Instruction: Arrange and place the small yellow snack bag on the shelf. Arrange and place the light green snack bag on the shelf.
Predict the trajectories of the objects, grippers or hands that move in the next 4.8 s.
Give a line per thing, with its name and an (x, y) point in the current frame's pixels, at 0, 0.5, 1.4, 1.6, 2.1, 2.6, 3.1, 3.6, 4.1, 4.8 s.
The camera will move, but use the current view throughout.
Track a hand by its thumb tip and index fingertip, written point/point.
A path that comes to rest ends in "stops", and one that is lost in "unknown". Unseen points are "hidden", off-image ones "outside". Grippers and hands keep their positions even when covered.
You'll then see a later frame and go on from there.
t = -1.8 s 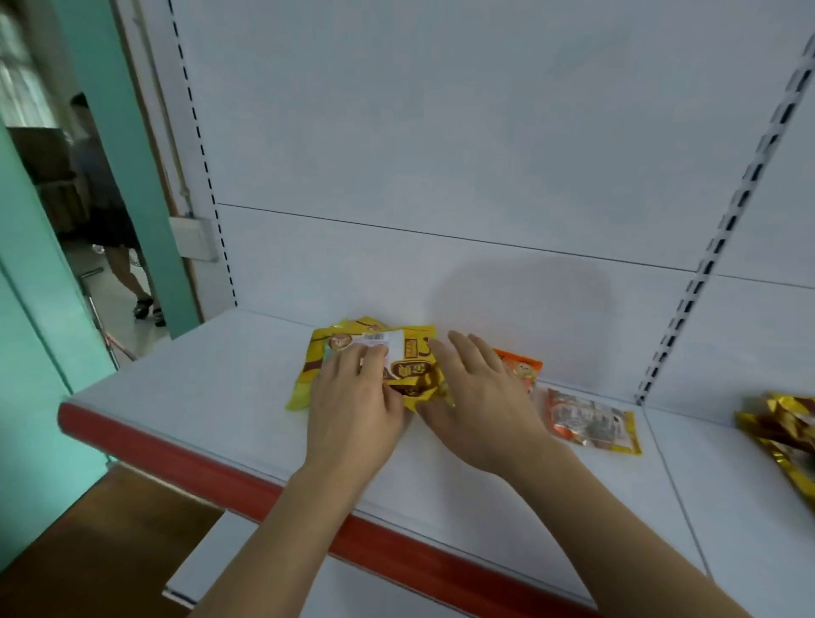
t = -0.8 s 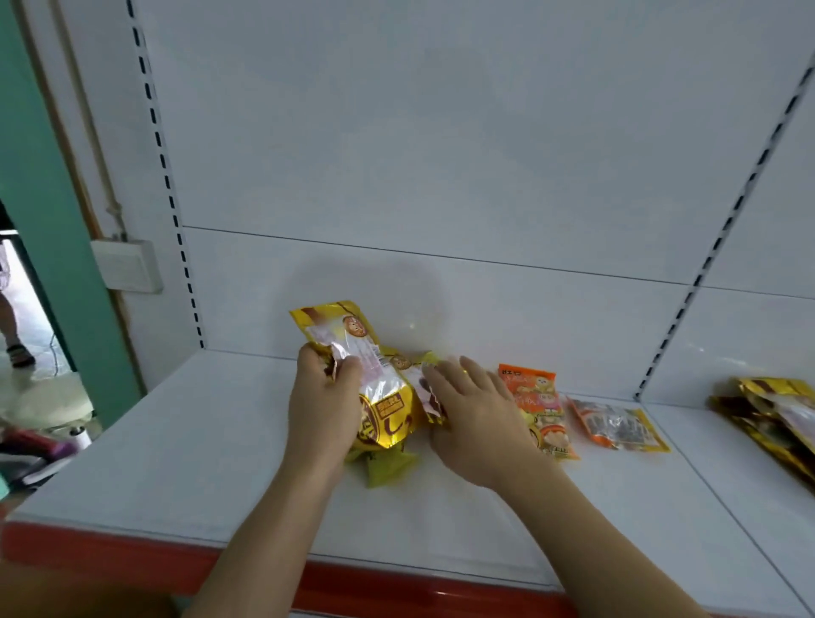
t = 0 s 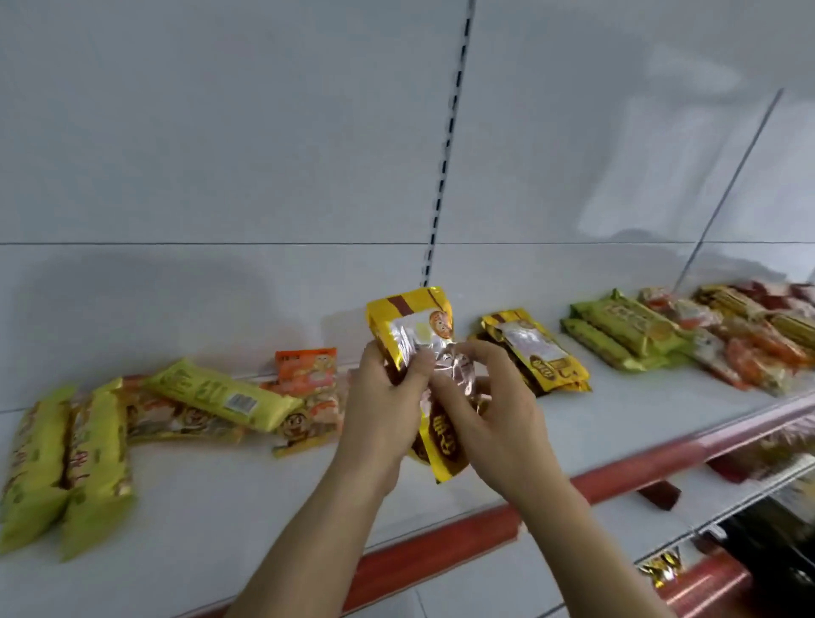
bunch of yellow and brown snack bags: (427, 376) (567, 343) (526, 345) stops
bunch of light green snack bags: (96, 452) (96, 452) (96, 452) (96, 452) (191, 386) (197, 349) (139, 442) (125, 431) (99, 438) (517, 415)
left hand: (425, 347)/(418, 337) (550, 324)/(543, 323) (467, 339)/(430, 311) (395, 358)/(355, 336) (138, 429)/(105, 426) (156, 353)/(125, 338) outside outside outside (517, 389)/(499, 335)
right hand: (439, 371)/(448, 350) (602, 330)/(610, 308) (499, 338)/(496, 317) (421, 360)/(422, 326) (226, 421)/(243, 371) (161, 403)/(170, 377) (84, 457)/(128, 417) outside (12, 431)/(59, 396) (521, 448)/(589, 377)

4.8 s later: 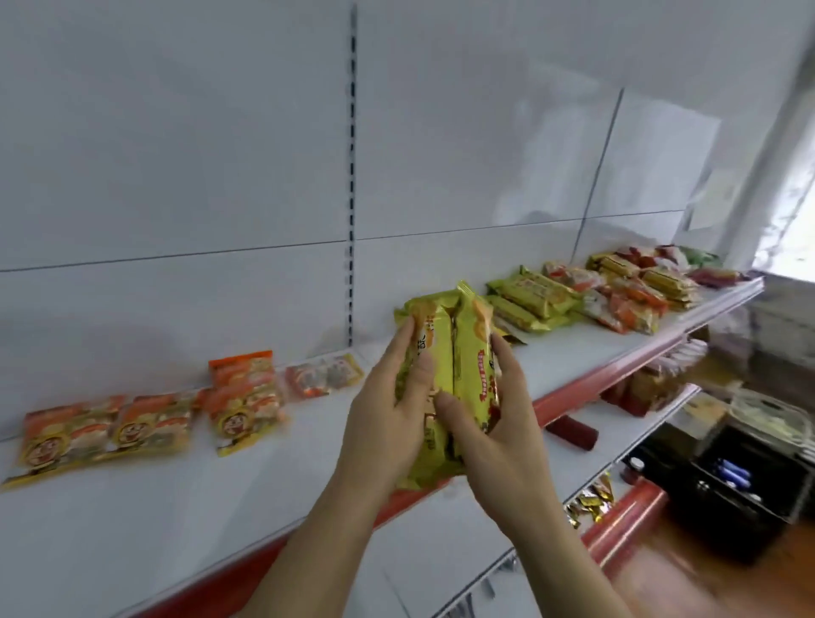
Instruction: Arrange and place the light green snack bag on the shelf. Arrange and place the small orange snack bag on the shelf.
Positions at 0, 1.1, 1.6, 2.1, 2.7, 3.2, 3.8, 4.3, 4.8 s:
bunch of light green snack bags: (448, 380) (548, 270) (514, 289) (530, 295) (519, 282) stops
bunch of small orange snack bags: (229, 405) (229, 405) (229, 405) (229, 405) (229, 405) (252, 387) (234, 395) (199, 427) (217, 385)
left hand: (430, 346)/(416, 307) (556, 262)/(543, 255) (536, 263)/(520, 263) (541, 275)/(516, 264) (393, 372)/(357, 352) (297, 385)/(290, 403) (198, 357)/(199, 365) (133, 393)/(153, 409) (220, 347)/(204, 353)
right hand: (441, 394)/(486, 328) (572, 261)/(575, 228) (554, 260)/(544, 260) (565, 261)/(553, 246) (427, 351)/(414, 317) (343, 371)/(341, 363) (294, 378)/(283, 360) (272, 412)/(267, 382) (231, 396)/(204, 378)

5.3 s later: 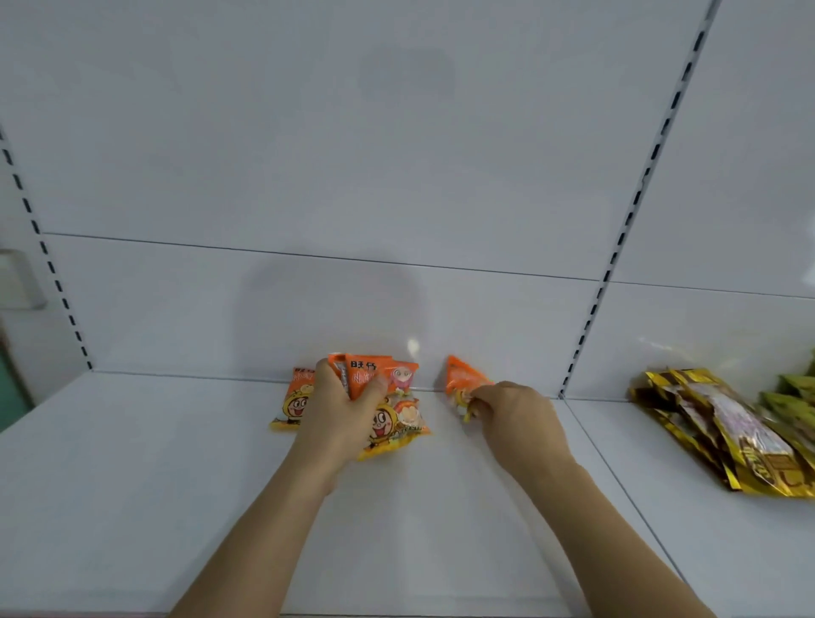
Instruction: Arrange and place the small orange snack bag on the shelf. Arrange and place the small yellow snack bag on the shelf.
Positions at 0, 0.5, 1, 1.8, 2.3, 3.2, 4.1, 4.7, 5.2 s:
bunch of small orange snack bags: (385, 403) (364, 396) (295, 412) (251, 402) (487, 448) outside outside outside outside
left hand: (384, 369)/(358, 367) (374, 368)/(338, 353) (274, 382)/(242, 364) (207, 371)/(176, 352) (462, 402)/(421, 336) outside outside outside outside
right hand: (482, 404)/(471, 400) (432, 400)/(411, 368) (406, 379)/(409, 385) (291, 398)/(286, 374) (499, 460)/(548, 403) outside outside outside outside

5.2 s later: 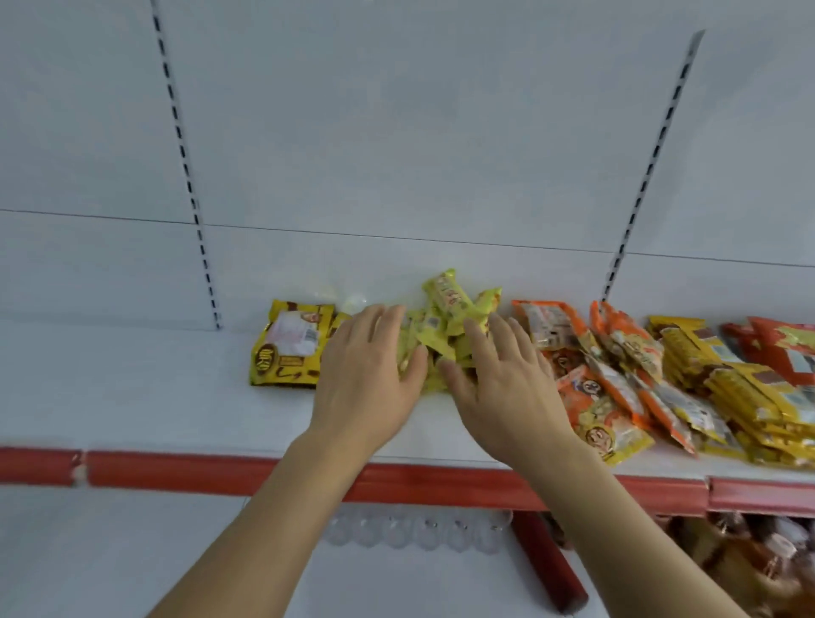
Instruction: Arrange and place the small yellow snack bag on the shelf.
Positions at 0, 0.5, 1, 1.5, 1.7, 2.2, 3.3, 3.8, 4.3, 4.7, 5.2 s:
bunch of yellow and brown snack bags: (295, 342) (295, 342) (296, 351) (292, 350) (282, 344) (273, 336) (264, 358) (237, 350) (103, 364) outside outside
left hand: (418, 343)/(395, 317) (262, 359)/(251, 330) (275, 339)/(270, 311) (253, 328)/(271, 311) (240, 318)/(256, 306) (237, 318)/(255, 297) (238, 317)/(251, 306) (219, 318)/(222, 300) (62, 319)/(62, 301) outside outside
right hand: (444, 358)/(468, 314) (284, 359)/(320, 325) (262, 382)/(299, 325) (253, 380)/(275, 343) (266, 360)/(268, 332) (275, 317)/(258, 295) (232, 352)/(263, 331) (218, 325)/(257, 302) (98, 328)/(104, 288) outside outside

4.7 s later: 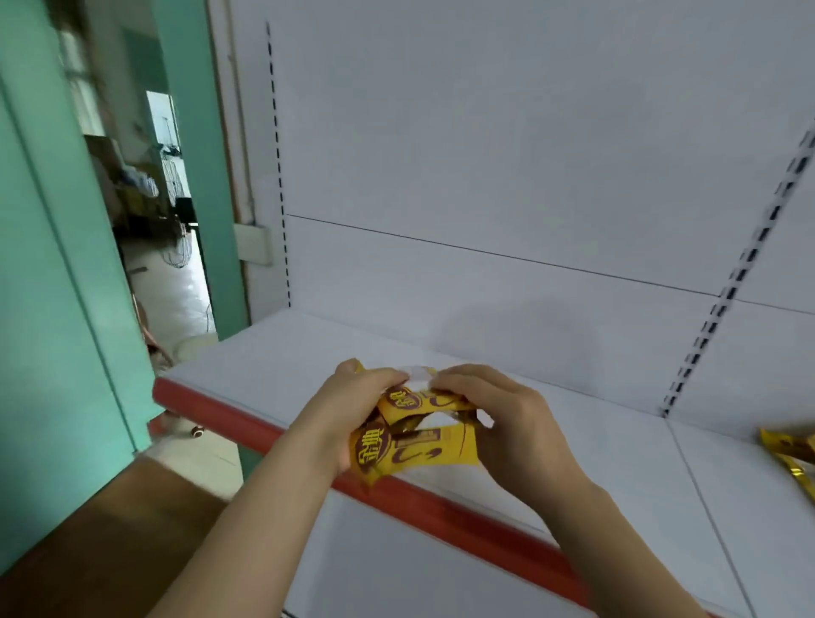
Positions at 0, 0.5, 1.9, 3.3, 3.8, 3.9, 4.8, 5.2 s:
bunch of yellow and brown snack bags: (410, 423) (354, 337) (294, 336) (294, 349) (294, 357) (295, 357) (319, 307) (319, 307)
left hand: (409, 376)/(389, 382) (313, 287)/(309, 296) (227, 282)/(231, 289) (234, 290)/(236, 292) (233, 331)/(246, 325) (234, 332)/(246, 324) (592, 445)/(586, 394) outside
right hand: (457, 411)/(435, 375) (330, 307)/(333, 311) (288, 311)/(313, 300) (237, 306)/(254, 287) (208, 337)/(252, 326) (210, 335)/(256, 321) (630, 524)/(696, 489) outside

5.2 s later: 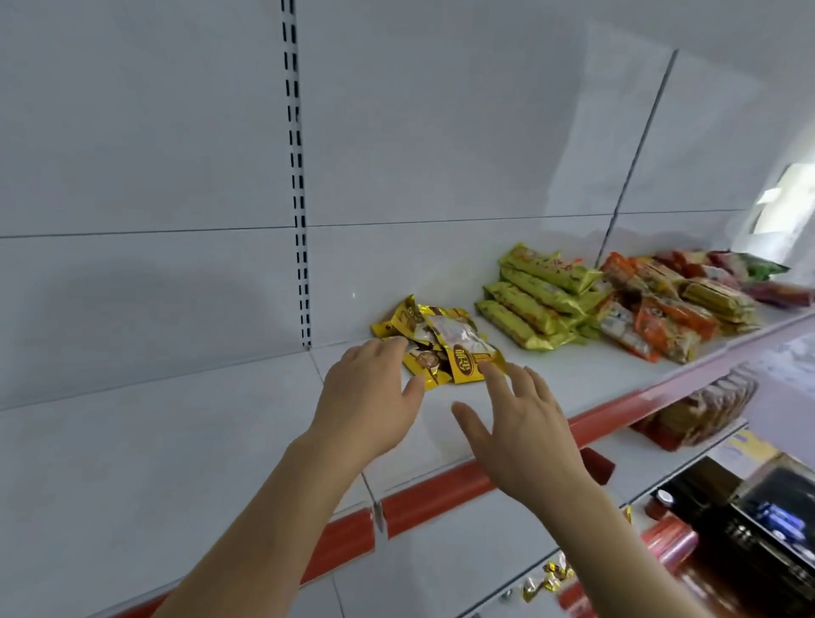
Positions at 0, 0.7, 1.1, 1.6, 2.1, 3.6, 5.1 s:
bunch of yellow and brown snack bags: (439, 344) (450, 339) (418, 346) (381, 367) (381, 340) outside outside
left hand: (420, 369)/(403, 337) (452, 310)/(437, 337) (400, 347)/(406, 332) (355, 360)/(360, 366) (377, 325)/(393, 316) outside outside
right hand: (457, 399)/(484, 354) (489, 350)/(476, 323) (460, 356)/(449, 307) (417, 350)/(426, 338) (407, 341)/(389, 307) outside outside

